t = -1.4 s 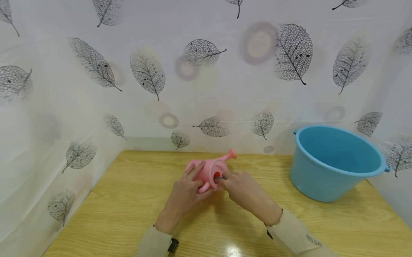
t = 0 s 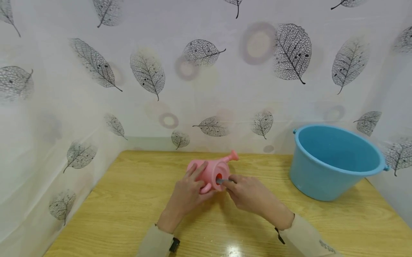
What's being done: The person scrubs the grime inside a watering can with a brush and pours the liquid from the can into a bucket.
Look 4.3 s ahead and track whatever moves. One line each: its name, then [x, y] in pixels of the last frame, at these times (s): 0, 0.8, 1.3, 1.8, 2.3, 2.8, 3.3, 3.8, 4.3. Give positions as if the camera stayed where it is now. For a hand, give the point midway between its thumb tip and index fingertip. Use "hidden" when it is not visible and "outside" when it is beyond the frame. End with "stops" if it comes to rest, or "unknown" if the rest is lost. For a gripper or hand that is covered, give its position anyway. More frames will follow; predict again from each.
right hand: [225, 188] [225, 187] [234, 183] [225, 181] [228, 180] [231, 180] [226, 181] [224, 182] [221, 186]

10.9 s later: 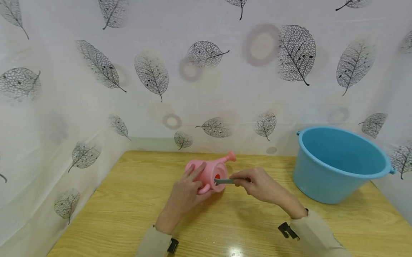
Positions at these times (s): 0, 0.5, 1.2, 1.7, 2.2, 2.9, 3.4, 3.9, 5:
right hand: [232, 182] [223, 182] [222, 181] [231, 181] [230, 181] [218, 183] [222, 182] [230, 182] [217, 184]

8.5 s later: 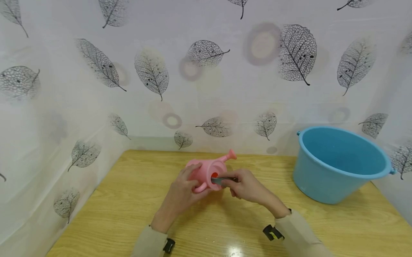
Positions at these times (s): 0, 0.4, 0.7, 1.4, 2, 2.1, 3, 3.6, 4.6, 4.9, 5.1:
right hand: [218, 182] [227, 181] [229, 181] [225, 180] [218, 180] [218, 180] [226, 180] [224, 180] [223, 182] [225, 182] [227, 182]

